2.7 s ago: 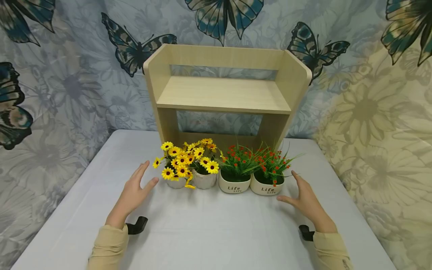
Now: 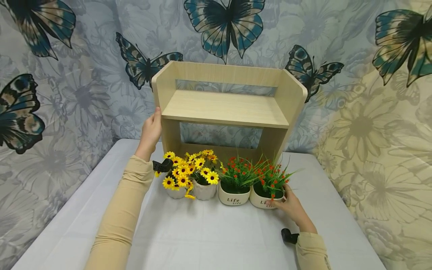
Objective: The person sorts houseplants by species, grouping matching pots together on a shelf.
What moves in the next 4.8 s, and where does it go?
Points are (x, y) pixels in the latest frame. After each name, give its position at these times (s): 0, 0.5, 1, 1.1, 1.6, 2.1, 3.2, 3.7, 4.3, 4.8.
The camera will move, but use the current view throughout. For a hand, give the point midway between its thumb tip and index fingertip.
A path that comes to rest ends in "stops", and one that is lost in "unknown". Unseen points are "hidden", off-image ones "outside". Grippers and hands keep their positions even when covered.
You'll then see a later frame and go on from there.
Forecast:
red-flowered plant in white Life pot: (269, 190) (281, 187) (292, 170) (293, 167) (284, 143) (259, 123) (216, 87) (206, 88) (197, 90) (196, 90)
right hand: (282, 191) (293, 190) (301, 175) (302, 172) (294, 148) (269, 126) (229, 89) (218, 88) (210, 89) (209, 89)

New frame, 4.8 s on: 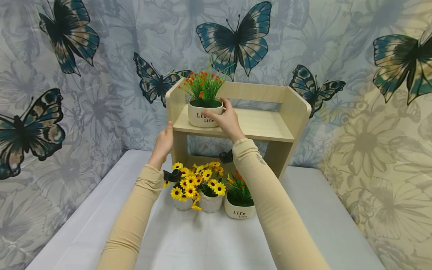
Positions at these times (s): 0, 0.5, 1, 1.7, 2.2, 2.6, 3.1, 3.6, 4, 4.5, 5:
right hand: (218, 103) (219, 103) (226, 102) (242, 130) (258, 159) (264, 180) (273, 197) (274, 201) (267, 202) (263, 200) (257, 197)

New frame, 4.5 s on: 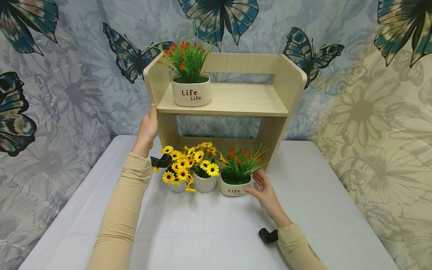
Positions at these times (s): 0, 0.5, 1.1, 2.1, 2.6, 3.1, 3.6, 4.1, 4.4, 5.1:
red-flowered plant in white Life pot: (236, 177) (236, 177) (236, 177) (238, 178) (245, 171) (253, 164) (258, 158) (268, 150) (271, 141) (271, 115)
right hand: (257, 179) (251, 177) (246, 177) (246, 180) (253, 175) (260, 168) (267, 162) (275, 153) (277, 146) (277, 120)

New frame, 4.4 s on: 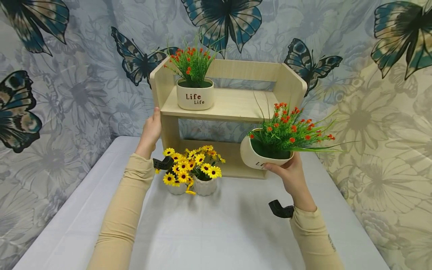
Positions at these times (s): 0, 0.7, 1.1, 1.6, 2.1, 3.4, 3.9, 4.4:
red-flowered plant in white Life pot: (272, 146) (272, 120) (266, 106) (262, 92) (259, 88) (254, 88) stops
right hand: (278, 150) (279, 125) (274, 111) (272, 97) (268, 91) (263, 93) (264, 92) (280, 90)

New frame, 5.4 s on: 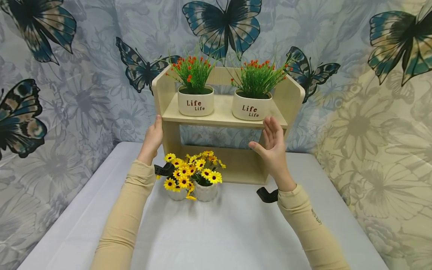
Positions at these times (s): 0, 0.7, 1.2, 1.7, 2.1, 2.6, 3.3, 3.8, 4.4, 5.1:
yellow daisies in round white pot: (207, 178) (207, 178) (207, 178) (207, 178) (207, 178) (207, 178) (206, 178) (207, 178) (212, 175) (220, 159)
right hand: (268, 128) (244, 166) (233, 178) (223, 184) (213, 183) (209, 185) (207, 187) (209, 187) (218, 183) (224, 165)

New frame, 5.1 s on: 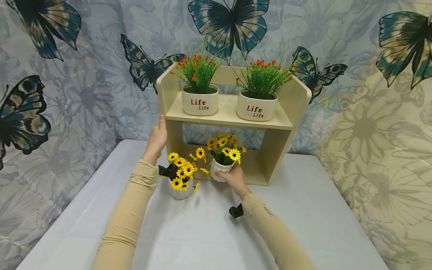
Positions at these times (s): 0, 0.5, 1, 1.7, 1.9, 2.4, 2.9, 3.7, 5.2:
yellow daisies in round white pot: (223, 159) (214, 155) (210, 155) stops
right hand: (227, 166) (218, 162) (216, 162) (215, 161) (213, 161) (214, 161) (226, 166) (227, 180) (189, 185)

